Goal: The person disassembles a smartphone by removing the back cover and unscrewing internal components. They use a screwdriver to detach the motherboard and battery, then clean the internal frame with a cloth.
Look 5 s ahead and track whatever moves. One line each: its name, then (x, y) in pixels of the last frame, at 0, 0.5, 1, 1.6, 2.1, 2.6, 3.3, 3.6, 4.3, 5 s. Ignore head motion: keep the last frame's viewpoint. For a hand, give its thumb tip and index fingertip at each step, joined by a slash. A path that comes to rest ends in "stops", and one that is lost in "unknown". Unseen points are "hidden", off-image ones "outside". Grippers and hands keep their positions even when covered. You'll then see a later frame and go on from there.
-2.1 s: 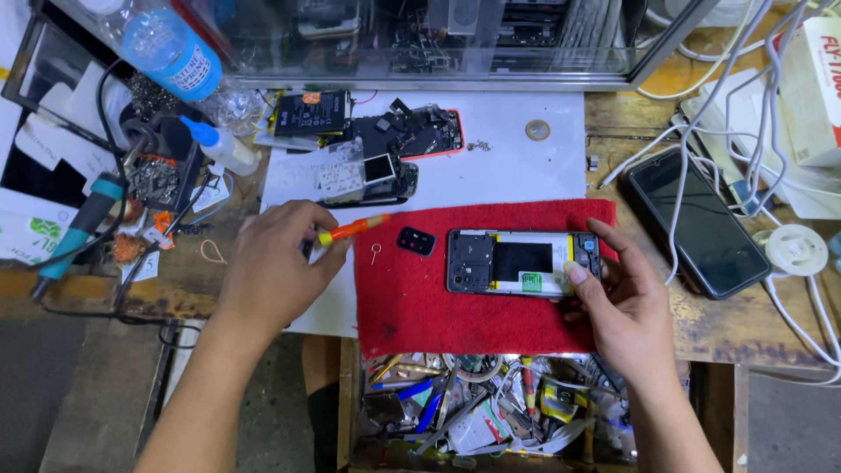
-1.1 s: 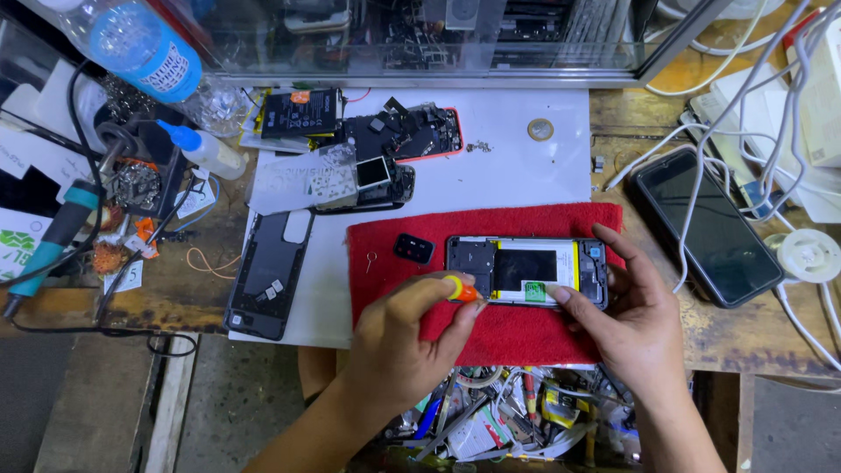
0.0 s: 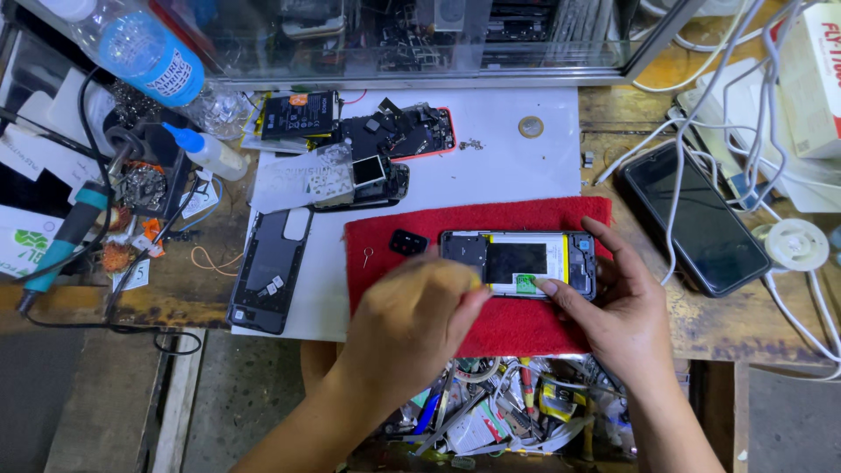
orange and yellow screwdriver: (474, 282) (470, 288) (466, 294) (422, 264) (423, 261) (426, 264) (444, 274) (433, 272) (426, 275) (390, 272)
left hand: (494, 304)/(472, 281) (498, 305)/(464, 300) (494, 301)/(460, 281) (450, 272)/(399, 260) (446, 269)/(398, 254) (451, 272)/(408, 258) (461, 274)/(423, 264) (462, 274)/(428, 260) (460, 271)/(417, 264) (419, 276)/(359, 262)

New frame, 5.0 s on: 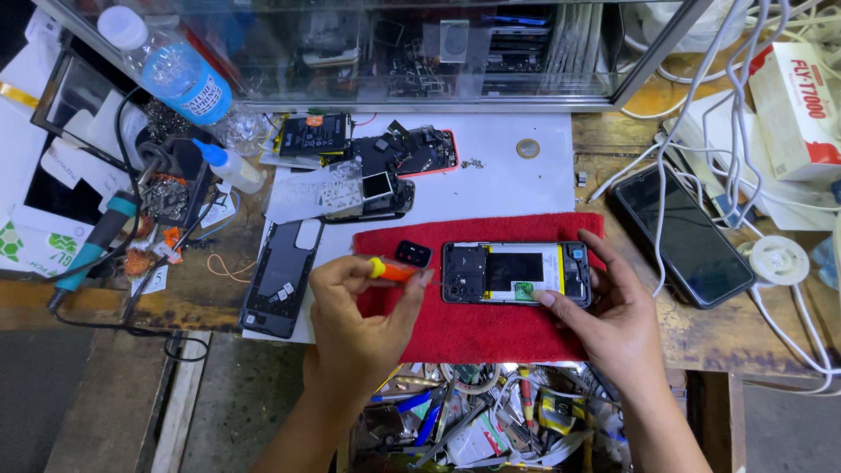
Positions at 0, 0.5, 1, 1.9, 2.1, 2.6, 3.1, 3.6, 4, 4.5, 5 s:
orange and yellow screwdriver: (396, 272) (463, 422) (413, 443) stops
opened smartphone with yellow-edged battery: (515, 273) (515, 273) (515, 273) (516, 270) (511, 269) (524, 275) (562, 258) (550, 266) (526, 317) (518, 387) (493, 436)
black inner phone frame: (506, 272) (506, 272) (506, 272) (502, 258) (464, 245) (423, 249) (413, 252) stops
left hand: (423, 278)/(368, 263) (449, 438)/(468, 397) (442, 342)/(435, 285) (458, 308)/(458, 230) (435, 304)/(419, 225) (409, 309)/(372, 239) (405, 311)/(367, 248) (490, 385)/(483, 357) (530, 372)/(541, 359) (498, 423)/(514, 406) (458, 472)/(471, 457)
right hand: (545, 298)/(579, 233) (540, 315)/(576, 234) (538, 315)/(573, 231) (615, 275)/(590, 227) (574, 280)/(587, 227) (587, 278)/(598, 232) (636, 278)/(635, 239) (616, 302)/(610, 254) (582, 375)/(609, 312) (581, 413)/(557, 373) (533, 445)/(523, 412)

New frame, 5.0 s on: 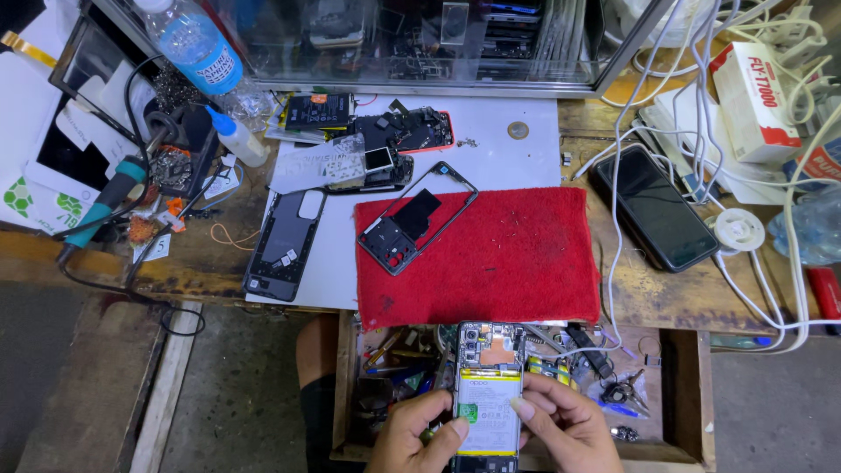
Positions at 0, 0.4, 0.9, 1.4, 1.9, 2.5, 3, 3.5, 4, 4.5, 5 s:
opened smartphone with yellow-edged battery: (489, 401) (497, 405) (494, 417) (494, 457) outside outside outside outside outside outside outside
left hand: (459, 426)/(469, 415) (474, 445)/(475, 426) (465, 453)/(471, 433) outside outside outside outside outside outside outside outside
right hand: (526, 409)/(516, 381) (527, 405)/(511, 381) (526, 420)/(512, 392) (536, 464)/(524, 430) outside outside outside/(491, 467) (545, 472)/(491, 466) outside/(486, 470) outside outside

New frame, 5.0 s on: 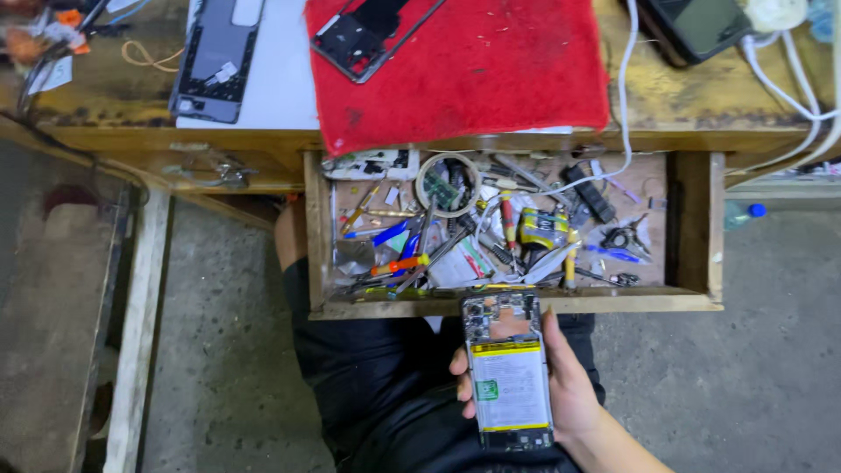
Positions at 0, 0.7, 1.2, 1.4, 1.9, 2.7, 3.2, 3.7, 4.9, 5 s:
opened smartphone with yellow-edged battery: (507, 372) (529, 322) (584, 301) (588, 301) (612, 306) (589, 309) (592, 301) (586, 303) (569, 341) (551, 355)
left hand: (494, 472)/(501, 465) outside outside outside outside (542, 465)/(540, 455) (559, 433)/(559, 386) (564, 419)/(579, 397) (512, 382)/(509, 360) (489, 370)/(473, 346)
right hand: (553, 315)/(474, 330) (611, 283)/(511, 269) (686, 294)/(586, 254) (691, 303)/(589, 258) (727, 342)/(602, 244) (694, 306)/(605, 258) (697, 287)/(591, 235) (688, 278)/(587, 235) (652, 302)/(532, 295) (624, 310)/(504, 324)

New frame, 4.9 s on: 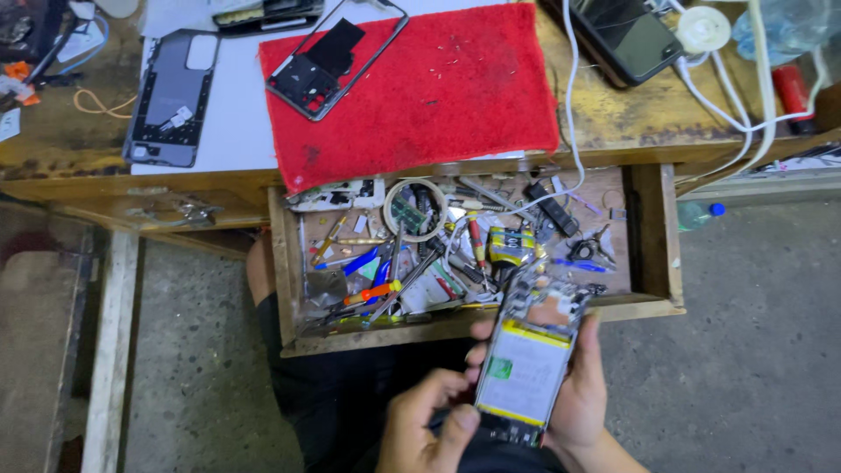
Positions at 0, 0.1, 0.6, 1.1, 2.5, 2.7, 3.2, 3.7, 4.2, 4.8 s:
opened smartphone with yellow-edged battery: (530, 360) (513, 376) (487, 390) (486, 391) (480, 414) (476, 408) (478, 408) (480, 408) (489, 394) (489, 388)
left hand: (476, 407)/(474, 384) (452, 396)/(436, 372) (481, 393)/(497, 372) (476, 388)/(491, 367) (459, 372)/(480, 330) (446, 378)/(470, 339) (446, 379)/(467, 342) (440, 374)/(460, 339) (422, 384)/(435, 358) (424, 384)/(431, 354)
right hand: (605, 316)/(492, 317) (580, 326)/(466, 347) (535, 354)/(480, 350) (531, 365)/(481, 356) (488, 373)/(449, 371) (494, 365)/(450, 373) (496, 362)/(452, 369) (500, 358)/(450, 368) (542, 347)/(463, 355) (542, 359)/(471, 354)

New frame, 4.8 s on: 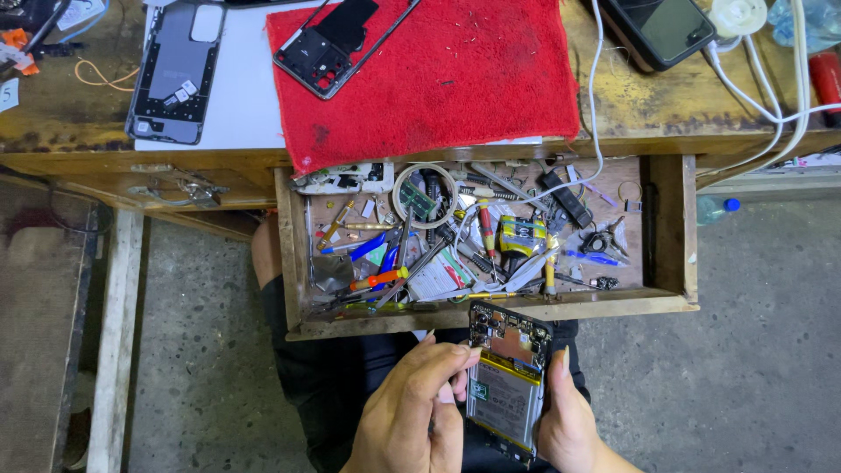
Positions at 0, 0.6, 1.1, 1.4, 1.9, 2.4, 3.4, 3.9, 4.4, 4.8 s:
opened smartphone with yellow-edged battery: (507, 384) (506, 386) (499, 399) (502, 390) (502, 386) (489, 401) (528, 351) (550, 60) (533, 39) (527, 46)
left hand: (447, 380)/(456, 351) (450, 389)/(461, 359) (440, 382)/(441, 353) (441, 385)/(443, 359) (444, 396)/(449, 366) (437, 378)/(435, 349) (396, 360)/(381, 328) (387, 338)/(385, 316) (308, 187)/(282, 156) (336, 87)/(296, 7)
right hand: (563, 356)/(488, 348) (563, 376)/(503, 349) (557, 374)/(494, 356) (560, 375)/(504, 354) (559, 384)/(495, 353) (543, 381)/(478, 361) (563, 316)/(504, 301) (542, 19)/outside (500, 37)/outside (507, 45)/outside

